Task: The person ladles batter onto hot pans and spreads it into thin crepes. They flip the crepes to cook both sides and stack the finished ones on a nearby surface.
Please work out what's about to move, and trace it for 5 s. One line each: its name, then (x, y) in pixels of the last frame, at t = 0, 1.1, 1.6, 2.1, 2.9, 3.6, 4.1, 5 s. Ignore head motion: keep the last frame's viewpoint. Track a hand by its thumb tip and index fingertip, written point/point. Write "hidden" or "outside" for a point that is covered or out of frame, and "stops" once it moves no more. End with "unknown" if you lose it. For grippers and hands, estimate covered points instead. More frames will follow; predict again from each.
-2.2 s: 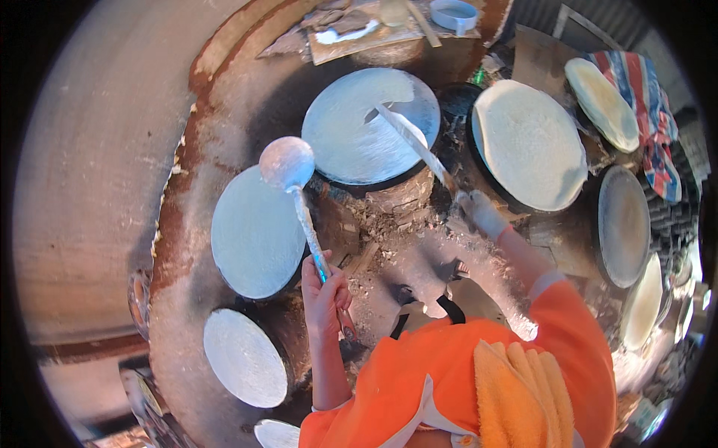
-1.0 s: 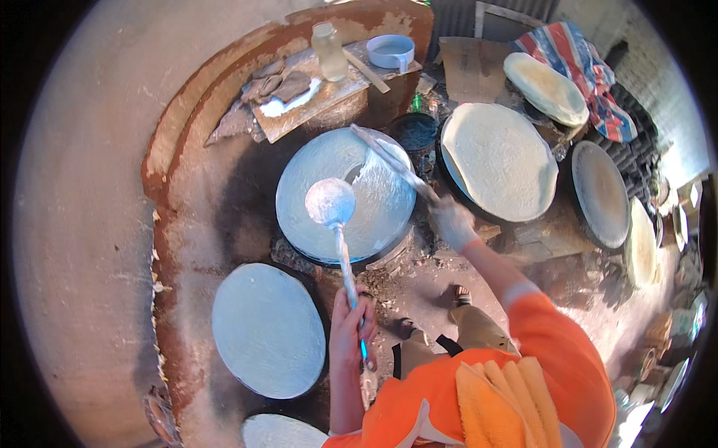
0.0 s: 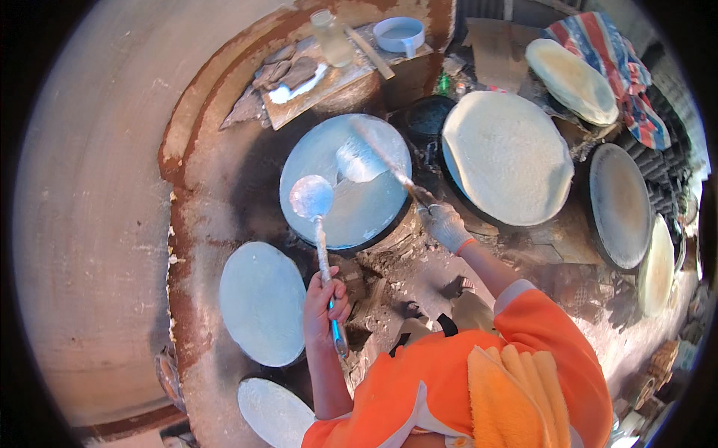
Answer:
long-handled metal ladle: (321, 241) (315, 253) (270, 329) (289, 370) (258, 431) (266, 399) (318, 339) (450, 187)
long spreading knife with wooden handle: (398, 175) (367, 218) (326, 252) (291, 397) outside (285, 423) (323, 372) (433, 240)
large round cooked crepe: (508, 157) (508, 157) (508, 157) (508, 157) (508, 157) (508, 157) (506, 159) (599, 103)
left hand: (328, 280)/(335, 269) (315, 271)/(323, 267) (289, 358)/(292, 336) (317, 389)/(312, 377) outside/(282, 436) (296, 425)/(291, 407) (332, 374)/(334, 355) (457, 251)/(455, 229)
right hand: (415, 214)/(420, 213) (398, 242)/(391, 228) (382, 278)/(368, 261) (341, 393)/(319, 374) (318, 281)/(296, 263) (388, 298)/(392, 291) (496, 222)/(499, 199) (657, 142)/(655, 141)

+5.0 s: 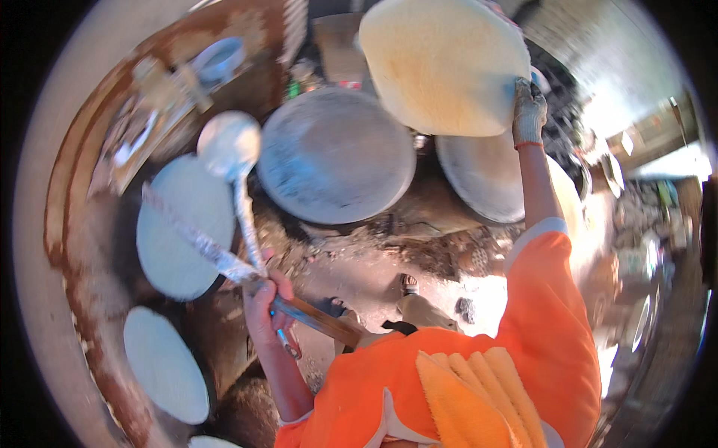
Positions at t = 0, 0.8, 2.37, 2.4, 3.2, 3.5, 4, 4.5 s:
long-handled metal ladle: (245, 213) (373, 206) outside outside outside outside outside outside
long spreading knife with wooden handle: (241, 272) (365, 265) outside outside outside outside outside outside
large round cooked crepe: (445, 65) (559, 209) hidden hidden hidden hidden hidden hidden
left hand: (265, 277)/(267, 252) (379, 289)/(378, 255) outside outside outside outside outside outside
right hand: (523, 85)/(521, 85) (567, 248)/(571, 251) (209, 425)/(201, 411) (202, 422)/(197, 407) outside outside outside outside

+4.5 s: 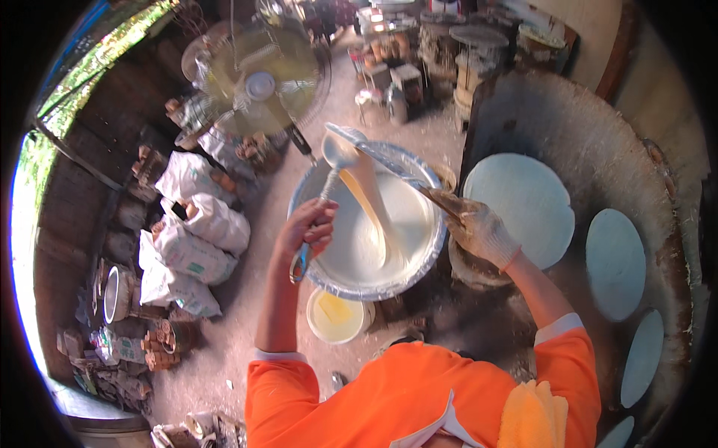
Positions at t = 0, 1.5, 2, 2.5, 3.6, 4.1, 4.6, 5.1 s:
long-handled metal ladle: (326, 190) (465, 295) outside outside outside outside outside hidden
long spreading knife with wooden handle: (406, 177) (496, 335) outside outside outside outside outside outside
left hand: (327, 201)/(338, 205) (447, 312)/(452, 311) outside outside outside outside outside outside
right hand: (454, 217)/(439, 192) (496, 372)/(500, 364) outside outside outside outside outside outside

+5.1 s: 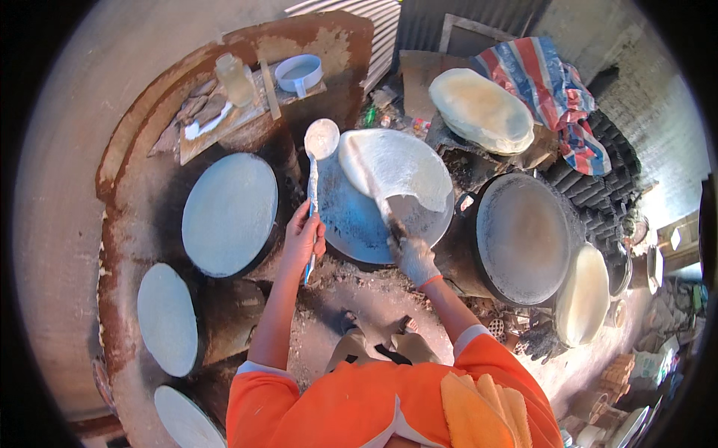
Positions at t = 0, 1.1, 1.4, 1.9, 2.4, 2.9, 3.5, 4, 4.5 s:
long-handled metal ladle: (313, 185) (306, 239) (310, 274) (231, 226) (207, 296) (246, 268) (268, 268) (322, 252) (372, 234)
long spreading knife with wooden handle: (381, 202) (385, 186) (378, 250) (342, 228) (354, 262) (372, 259) (389, 262) (426, 237) (419, 200)
left hand: (319, 216)/(316, 198) (302, 286)/(300, 262) (300, 324)/(297, 302) (240, 286)/(239, 259) (233, 346)/(221, 319) (258, 317)/(255, 290) (284, 322)/(280, 290) (331, 303)/(329, 275) (375, 267)/(376, 249)
right hand: (397, 244)/(399, 218) (400, 232)/(401, 224) (416, 300)/(411, 285) (322, 263)/(309, 274) (352, 293)/(343, 305) (368, 306)/(362, 316) (400, 305)/(402, 306) (439, 291)/(441, 294) (436, 252)/(438, 247)

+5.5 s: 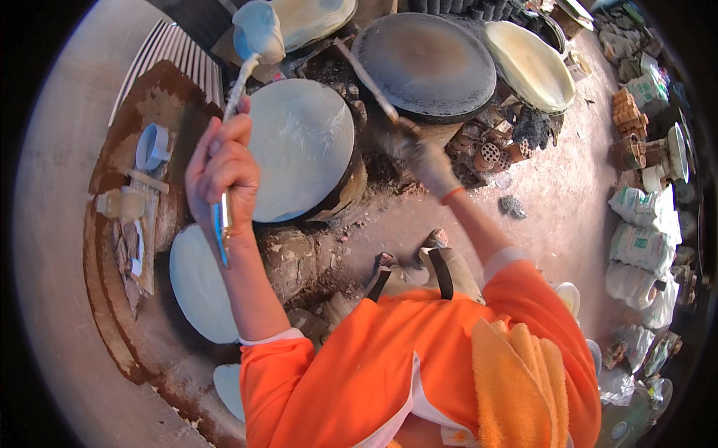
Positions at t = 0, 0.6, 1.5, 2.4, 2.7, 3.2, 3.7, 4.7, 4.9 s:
long-handled metal ladle: (236, 101) (450, 26) (410, 27) (372, 64) (365, 66) (359, 42) (367, 125) (272, 170) (263, 217)
long spreading knife with wooden handle: (376, 93) (468, 82) (470, 64) (428, 55) (452, 49) (419, 57) (416, 66) (382, 110) (412, 124)
left hand: (212, 122)/(243, 99) (438, 36)/(459, 37) (394, 50)/(395, 38) (370, 91)/(384, 84) (368, 97)/(377, 94) (367, 70)/(363, 70) (383, 175)/(368, 158) (310, 236)/(296, 209) (310, 271)/(292, 246)
right hand: (401, 152)/(401, 144) (468, 117)/(460, 121) (464, 101)/(468, 93) (450, 89)/(448, 89) (459, 75)/(454, 71) (456, 88)/(452, 90) (452, 92)/(441, 86) (384, 140)/(380, 159) (417, 162)/(413, 177)

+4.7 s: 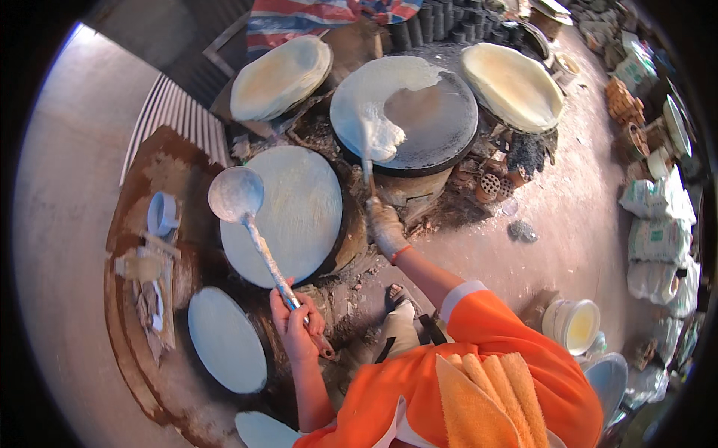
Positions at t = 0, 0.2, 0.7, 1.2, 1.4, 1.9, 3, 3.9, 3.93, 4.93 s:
long-handled metal ladle: (264, 249) (261, 291) (328, 219) (356, 231) (371, 217) (405, 172) (389, 130) (404, 147) (403, 148) (388, 174)
long spreading knife with wooden handle: (368, 168) (400, 178) (430, 172) (434, 171) (468, 137) (467, 134) (466, 102) (419, 123) (422, 123) (434, 143)
left hand: (304, 306)/(290, 282) (308, 336)/(290, 314) (360, 271)/(349, 248) (399, 262)/(380, 246) (414, 258)/(395, 237) (440, 213)/(426, 199) (411, 172)/(406, 160) (419, 178)/(419, 167) (418, 181)/(419, 169) (404, 198)/(400, 199)
right hand: (373, 198)/(372, 217) (408, 216)/(406, 231) (452, 219)/(450, 227) (475, 205)/(475, 218) (505, 167)/(498, 174) (513, 159)/(511, 171) (486, 131)/(478, 118) (462, 144)/(451, 135) (463, 145)/(450, 134) (455, 180)/(455, 189)

